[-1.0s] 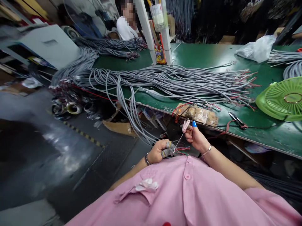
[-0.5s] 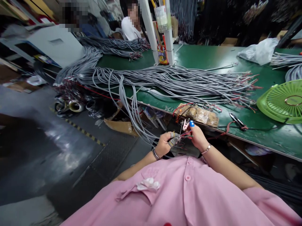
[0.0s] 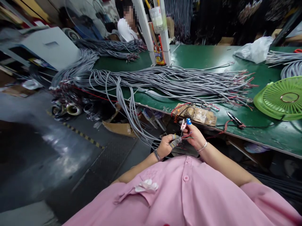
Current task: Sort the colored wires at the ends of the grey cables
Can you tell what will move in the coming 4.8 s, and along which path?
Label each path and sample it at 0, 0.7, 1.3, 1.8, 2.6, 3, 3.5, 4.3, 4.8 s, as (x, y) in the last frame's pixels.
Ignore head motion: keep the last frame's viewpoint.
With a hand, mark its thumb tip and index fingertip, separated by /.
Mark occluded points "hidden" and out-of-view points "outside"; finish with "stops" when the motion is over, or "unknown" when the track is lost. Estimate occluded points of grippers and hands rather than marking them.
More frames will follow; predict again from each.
grey cable with colored wire ends: (152, 141) (144, 136) (146, 138) (145, 138) (141, 135) (137, 133) (145, 131) (146, 131) (145, 139)
left hand: (161, 140)/(162, 141) (149, 145)/(146, 142) (158, 148)/(160, 142) (153, 140)/(154, 140) (142, 148)/(147, 150) (145, 144)/(149, 142) (158, 133)/(160, 130) (158, 136)/(160, 135) (153, 153)/(157, 152)
right hand: (169, 119)/(166, 124) (168, 131)/(168, 134) (168, 148)/(167, 147) (166, 147)/(165, 147) (153, 149)/(153, 151) (175, 125)/(174, 131) (168, 120)/(167, 128) (170, 116)/(165, 124) (174, 121)/(168, 128)

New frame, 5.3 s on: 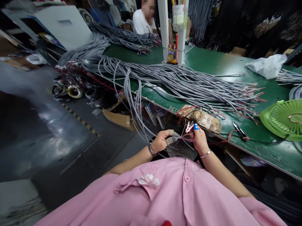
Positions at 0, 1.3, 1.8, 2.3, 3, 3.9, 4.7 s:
grey cable with colored wire ends: (148, 131) (143, 126) (150, 140) (150, 140) (150, 140) hidden hidden
grey cable with colored wire ends: hidden hidden (171, 93) (166, 114) (154, 83) (167, 141) (152, 142)
left hand: (159, 138)/(160, 137) (149, 142)/(153, 138) (158, 104)/(155, 100) (153, 116)/(149, 115) (134, 89)/(134, 94) (150, 145)/(152, 148) (160, 143)/(157, 142)
right hand: (177, 124)/(173, 130) (181, 131)/(175, 135) (175, 142)/(174, 144) (173, 142)/(170, 143) unknown

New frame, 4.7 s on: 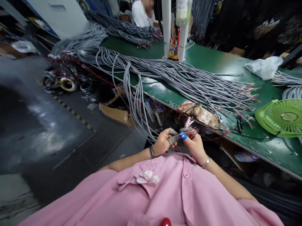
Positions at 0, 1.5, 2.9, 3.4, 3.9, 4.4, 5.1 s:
grey cable with colored wire ends: (153, 134) (151, 133) (153, 136) (152, 135) (149, 131) stops
left hand: (162, 136)/(158, 135) (149, 125)/(150, 127) (159, 134)/(157, 137) (157, 134)/(156, 136) (144, 125)/(142, 126) (152, 129)/(150, 132) (149, 127)/(149, 130)
right hand: (164, 132)/(164, 135) (162, 134)/(163, 134) (172, 136)/(171, 130) (168, 137)/(168, 132) (185, 135)/(182, 134) (158, 132)/(157, 132) (171, 136)/(169, 132)

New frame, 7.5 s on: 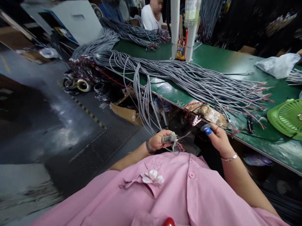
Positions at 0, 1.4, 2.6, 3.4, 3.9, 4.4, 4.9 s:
grey cable with colored wire ends: (154, 132) (162, 125) (161, 130) (162, 124) (163, 124) (163, 128) (158, 130)
left hand: (155, 137)/(156, 141) (175, 125)/(172, 130) (171, 141)/(167, 142) (174, 124)/(172, 127) (176, 126)/(173, 130) (170, 135)/(169, 138) (164, 135)/(163, 137)
right hand: (186, 131)/(184, 133) (185, 115)/(178, 120) (174, 135)/(175, 138) unknown

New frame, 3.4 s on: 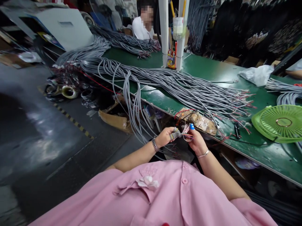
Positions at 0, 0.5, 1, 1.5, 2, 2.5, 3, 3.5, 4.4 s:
grey cable with colored wire ends: (151, 133) (152, 134) (152, 138) (147, 140) (149, 142) (146, 140) (148, 142) (146, 140) (151, 133)
left hand: (163, 134)/(161, 137) (165, 135)/(163, 139) (159, 145)/(158, 148) (153, 145)/(152, 147) (158, 146)/(156, 146) (152, 139)/(150, 139) (155, 146)/(153, 146) (151, 152)/(152, 158) (164, 137)/(164, 136)

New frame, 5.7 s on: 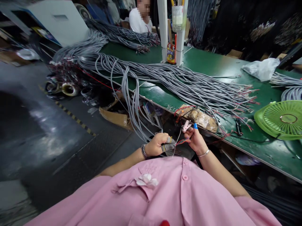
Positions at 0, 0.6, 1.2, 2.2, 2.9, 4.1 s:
grey cable with colored wire ends: (147, 138) (149, 131) (149, 132) (149, 137) (152, 133) (152, 138)
left hand: (156, 148)/(157, 147) (161, 137)/(161, 135) (161, 140)/(161, 139) (155, 135)/(156, 138) (162, 132)/(161, 136) (160, 141)/(159, 145)
right hand: (177, 123)/(168, 128) (169, 121)/(169, 127) (176, 121)/(167, 126) (173, 123)/(167, 128) (173, 119)/(169, 126) (177, 120)/(169, 127)

